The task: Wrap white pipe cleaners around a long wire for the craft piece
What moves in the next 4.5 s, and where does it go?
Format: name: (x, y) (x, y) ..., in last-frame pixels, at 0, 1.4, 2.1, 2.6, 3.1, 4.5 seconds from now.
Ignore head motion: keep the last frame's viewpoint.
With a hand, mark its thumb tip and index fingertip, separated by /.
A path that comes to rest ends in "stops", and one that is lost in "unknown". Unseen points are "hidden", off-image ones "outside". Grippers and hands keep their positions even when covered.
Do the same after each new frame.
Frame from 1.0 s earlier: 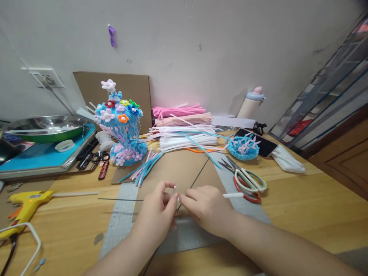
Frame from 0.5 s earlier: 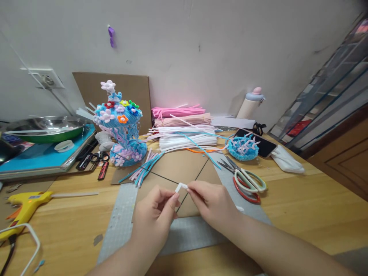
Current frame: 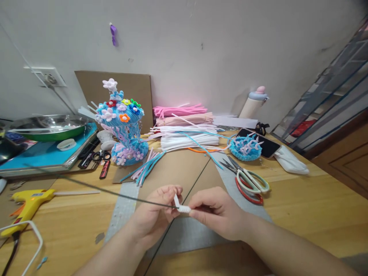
long dark wire partly wrapped in white: (174, 207) (176, 192) (176, 200) (177, 188) (172, 191) (246, 145)
left hand: (178, 191)/(182, 195) (178, 196)/(174, 205) (181, 188)/(177, 200) (172, 183)/(167, 182) (172, 186)/(163, 184) (173, 182)/(182, 171)
right hand: (190, 214)/(190, 219) (189, 198)/(190, 205) (189, 208)/(192, 213) (193, 197)/(191, 203) (194, 196)/(189, 193) (243, 136)/(248, 136)

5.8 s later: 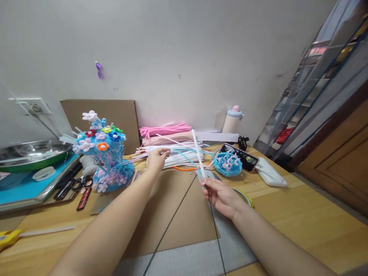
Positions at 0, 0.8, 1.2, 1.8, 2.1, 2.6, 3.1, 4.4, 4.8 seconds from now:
long dark wire partly wrapped in white: (207, 189) (196, 194) (158, 186) (156, 190) (154, 188) (147, 195) (146, 192) (140, 188) (139, 183)
white pipe cleaner: (181, 153) (163, 182) (118, 266) (121, 246) (140, 246) (149, 256) (141, 251) (147, 188) (162, 175)
left hand: (169, 148)/(168, 147) (159, 184)/(164, 181) (156, 188)/(151, 195) (158, 186)/(150, 194) (152, 183)/(154, 181) (148, 192)/(146, 195) (147, 184)/(148, 189) (143, 185)/(139, 193) (144, 184)/(142, 193)
right hand: (203, 180)/(204, 180) (192, 183)/(193, 184) (156, 181)/(156, 185) (154, 180)/(153, 184) (150, 184)/(147, 189) (143, 195)/(141, 198) (145, 193)/(142, 197) (154, 186)/(146, 189) (146, 195)/(143, 199)

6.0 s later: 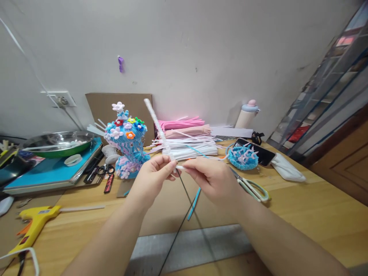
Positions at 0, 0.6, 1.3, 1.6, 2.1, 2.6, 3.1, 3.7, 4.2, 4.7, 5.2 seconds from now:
long dark wire partly wrapped in white: (175, 166) (187, 163) (188, 171) (188, 170) (188, 168) (185, 167) (187, 170) (187, 173) (189, 173) (193, 176) (193, 176)
white pipe cleaner: (180, 167) (232, 163) (241, 160) (240, 160) (239, 160) (239, 160) (241, 162) (243, 159) (255, 161) (261, 164) (256, 163)
left hand: (179, 161)/(177, 166) (187, 168)/(181, 170) (190, 175)/(187, 177) (190, 175)/(185, 176) (189, 174)/(184, 174) (188, 170)/(182, 171) (189, 171)/(186, 173) (186, 174)/(187, 173) (181, 195)/(183, 169) (194, 182)/(193, 179) (191, 180)/(191, 182)
right hand: (188, 171)/(181, 172) (193, 172)/(185, 176) (201, 168)/(190, 175) (196, 168)/(192, 172) (192, 169)/(185, 167) (192, 168)/(189, 170) (193, 168)/(186, 166) (196, 168)/(187, 169) (204, 170)/(194, 171) (206, 175)/(201, 177) (205, 175)/(203, 180)

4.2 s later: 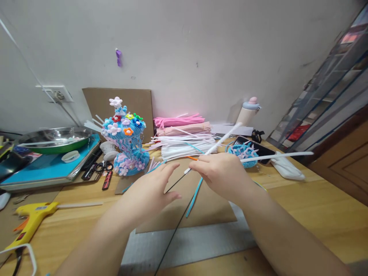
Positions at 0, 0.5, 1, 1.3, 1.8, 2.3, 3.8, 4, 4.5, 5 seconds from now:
long dark wire partly wrapped in white: (187, 171) (191, 174) (192, 174) (189, 168) (193, 184) (196, 181) (194, 174) (193, 184) (197, 175) (198, 190)
white pipe cleaner: (256, 159) (261, 162) (256, 162) (256, 167) (240, 199) (229, 217) (271, 195) (277, 164) (187, 189) (227, 200)
left hand: (179, 193)/(182, 166) (193, 180)/(192, 177) (189, 178)/(190, 180) (183, 174)/(182, 180) (178, 183)/(180, 188) (182, 187)/(181, 199) (179, 179)/(180, 185) (183, 187)/(181, 193) (185, 183)/(186, 192) (190, 192)/(190, 196)
right hand: (203, 167)/(193, 169) (205, 173)/(200, 175) (203, 173)/(201, 178) (197, 168)/(195, 168) (214, 173)/(205, 183) (199, 185)/(188, 185) (202, 198)/(202, 206) (204, 184)/(205, 193) (190, 190)/(191, 198) (198, 181)/(199, 188)

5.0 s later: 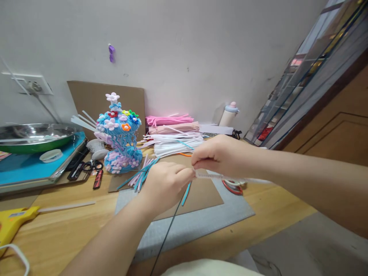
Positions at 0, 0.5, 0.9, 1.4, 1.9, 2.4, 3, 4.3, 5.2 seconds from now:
long dark wire partly wrapped in white: (197, 173) (194, 157) (190, 154) (188, 162) (196, 164) (188, 162) (190, 157) (187, 151) (176, 163)
white pipe cleaner: (221, 176) (190, 171) (189, 163) (243, 146) (193, 166) (245, 144) (184, 162) (225, 188) (185, 193)
left hand: (191, 176)/(190, 180) (186, 163)/(189, 170) (188, 161)/(187, 167) (179, 166)/(182, 170) (183, 165)/(186, 172) (180, 166)/(183, 173) (175, 162)/(181, 167) (185, 159)/(182, 166) (168, 162)/(171, 166)
right hand: (198, 165)/(199, 171) (190, 167)/(190, 175) (191, 164)/(189, 168) (200, 161)/(199, 167) (190, 166)/(190, 173) (194, 160)/(194, 167) (184, 167)/(185, 176) (185, 154)/(181, 157) (177, 163)/(172, 164)

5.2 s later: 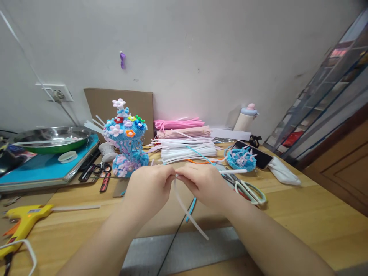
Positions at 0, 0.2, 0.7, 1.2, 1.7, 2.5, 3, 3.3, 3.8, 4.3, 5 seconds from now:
long dark wire partly wrapped in white: (179, 176) (186, 166) (191, 163) (185, 169) (175, 183) (196, 161) (189, 189) (189, 195) (177, 223) (191, 209) (189, 193)
white pipe cleaner: (187, 214) (181, 202) (187, 213) (202, 227) (173, 140) (173, 212) (216, 253) (192, 252) (164, 185) (183, 198) (185, 214)
left hand: (170, 174)/(174, 179) (178, 169)/(184, 166) (178, 173)/(185, 170) (182, 176)/(189, 176) (174, 169)/(170, 179) (178, 175)/(187, 158) (189, 220)/(204, 216) (182, 222)/(195, 218) (160, 200)/(162, 195) (178, 204)/(184, 190) (188, 217)/(195, 231)
right hand: (180, 177)/(175, 176) (189, 169)/(182, 168) (193, 164)/(188, 165) (188, 170)/(185, 173) (180, 186)/(178, 188) (200, 162)/(195, 162) (190, 189)/(188, 190) (193, 198)/(187, 198) (183, 225)/(178, 224) (193, 211)/(191, 212) (195, 198)/(189, 195)

